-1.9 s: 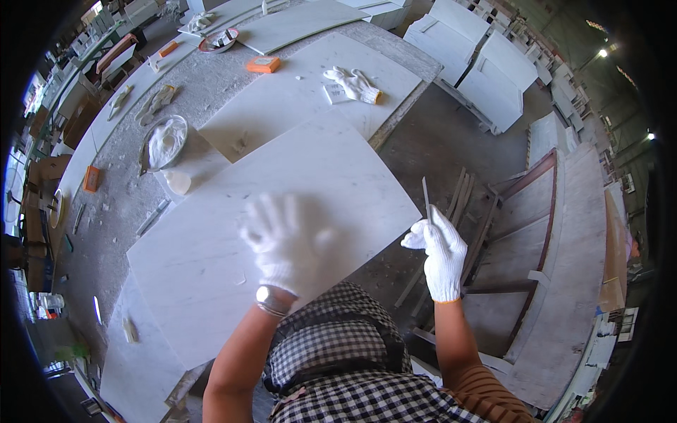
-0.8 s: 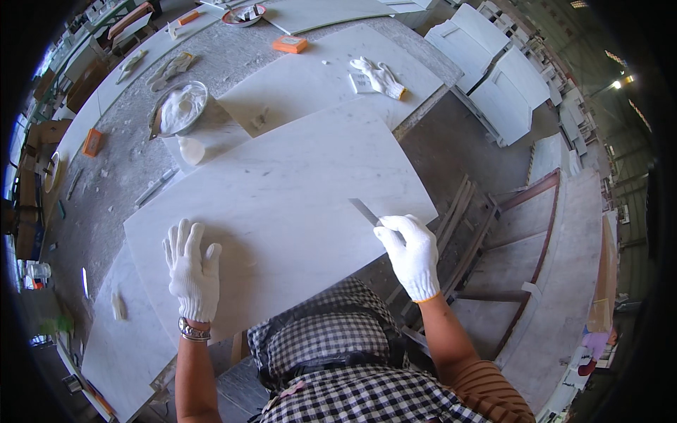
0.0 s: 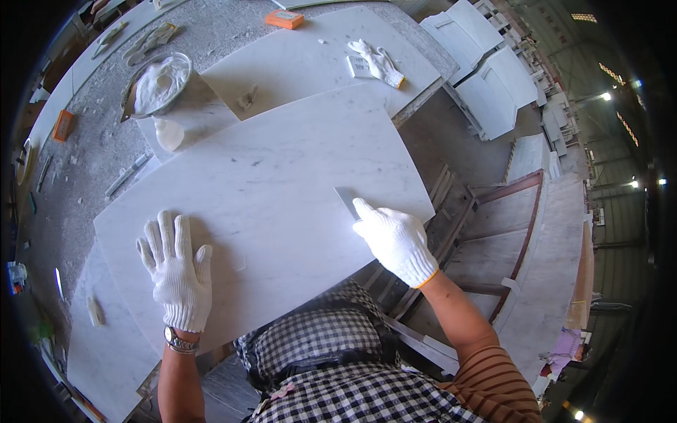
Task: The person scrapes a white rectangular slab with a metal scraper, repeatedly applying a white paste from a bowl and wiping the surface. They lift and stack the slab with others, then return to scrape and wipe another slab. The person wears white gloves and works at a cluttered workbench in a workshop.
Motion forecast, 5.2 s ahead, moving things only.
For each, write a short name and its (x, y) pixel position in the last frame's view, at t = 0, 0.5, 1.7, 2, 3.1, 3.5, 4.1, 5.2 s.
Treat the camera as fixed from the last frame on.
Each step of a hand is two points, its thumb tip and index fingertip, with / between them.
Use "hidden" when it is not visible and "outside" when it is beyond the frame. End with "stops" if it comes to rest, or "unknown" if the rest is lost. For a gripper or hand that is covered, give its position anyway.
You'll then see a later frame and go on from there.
flat metal scraper blade: (349, 202) (345, 201) (404, 212) (376, 202) (372, 194) (351, 197) (440, 205) (393, 196)
left hand: (199, 248)/(178, 221) (199, 248)/(178, 220) (372, 283)/(367, 235) (357, 277)/(329, 220) (352, 273)/(333, 218) (352, 270)/(334, 214) (424, 309)/(428, 259) (367, 279)/(353, 229)
right hand: (361, 229)/(361, 205) (352, 227)/(354, 205) (407, 228)/(410, 225) (387, 225)/(388, 204) (383, 215)/(381, 193) (364, 223)/(356, 199) (439, 229)/(443, 206) (394, 221)/(396, 192)

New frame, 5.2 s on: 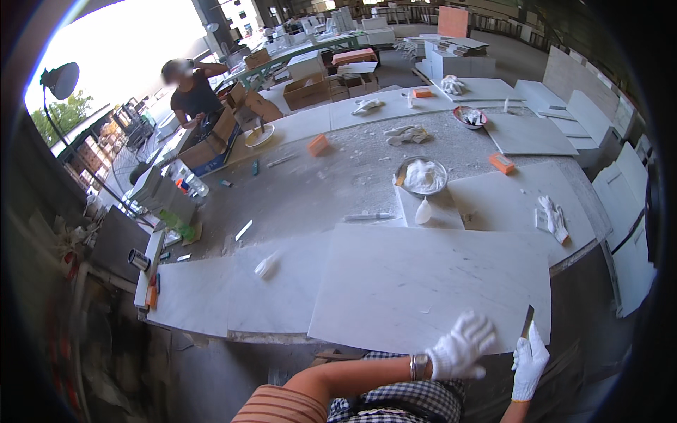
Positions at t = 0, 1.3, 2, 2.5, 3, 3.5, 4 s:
flat metal scraper blade: (528, 323) (507, 313) (507, 311) (504, 313) (507, 312) (506, 317) (442, 311)
left hand: (481, 374)/(492, 335) (434, 303)/(419, 271) (440, 331)/(438, 296) (429, 321)/(415, 282) (419, 290)/(397, 263) (428, 331)/(420, 298) (350, 291)/(325, 263)
right hand: (521, 341)/(531, 321) (496, 333)/(510, 310) (498, 331)/(512, 309) (494, 333)/(508, 310) (497, 334)/(512, 310) (500, 338)/(512, 314) (446, 332)/(448, 310)

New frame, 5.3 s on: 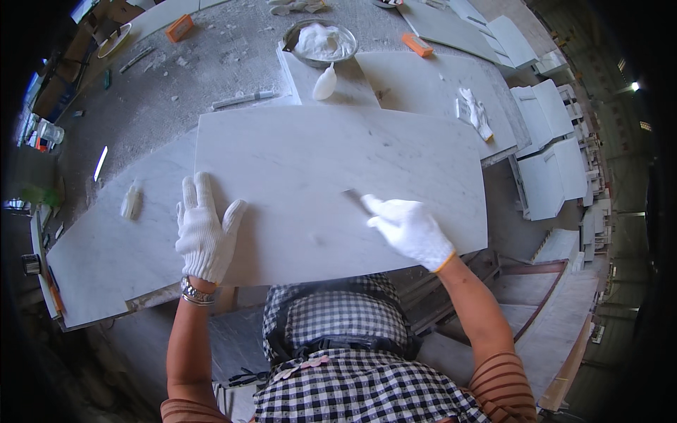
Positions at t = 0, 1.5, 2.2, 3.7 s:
flat metal scraper blade: (359, 202) (435, 186) hidden (392, 107)
left hand: (238, 202)/(200, 176) (390, 285)/(402, 236) (229, 199)/(192, 173) (332, 93)/(322, 76)
right hand: (372, 223)/(367, 199) (430, 211)/(438, 186) (381, 244)/(383, 240) (400, 127)/(398, 131)

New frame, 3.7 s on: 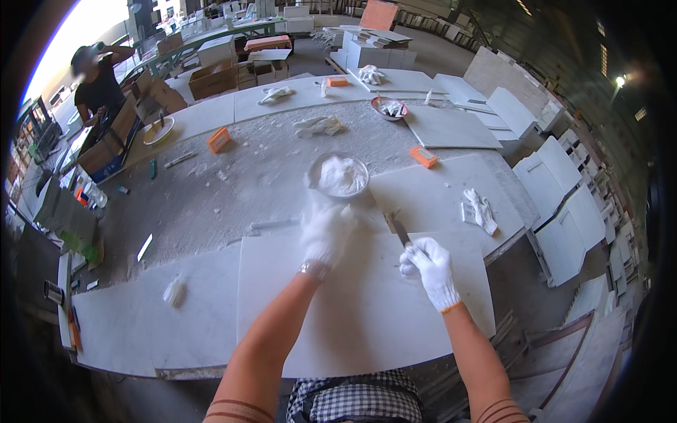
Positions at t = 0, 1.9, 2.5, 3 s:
flat metal scraper blade: (400, 229) (313, 313) (310, 324) (297, 328)
small translucent squeeze bottle: hidden (205, 353) (241, 359) (256, 356)
left hand: (351, 220)/(342, 204) (228, 347)/(215, 335) (257, 363)/(242, 350) (272, 362)/(255, 351)
right hand: (408, 246)/(406, 249) (333, 318)/(329, 308) (326, 336)/(320, 320) (318, 350)/(309, 332)

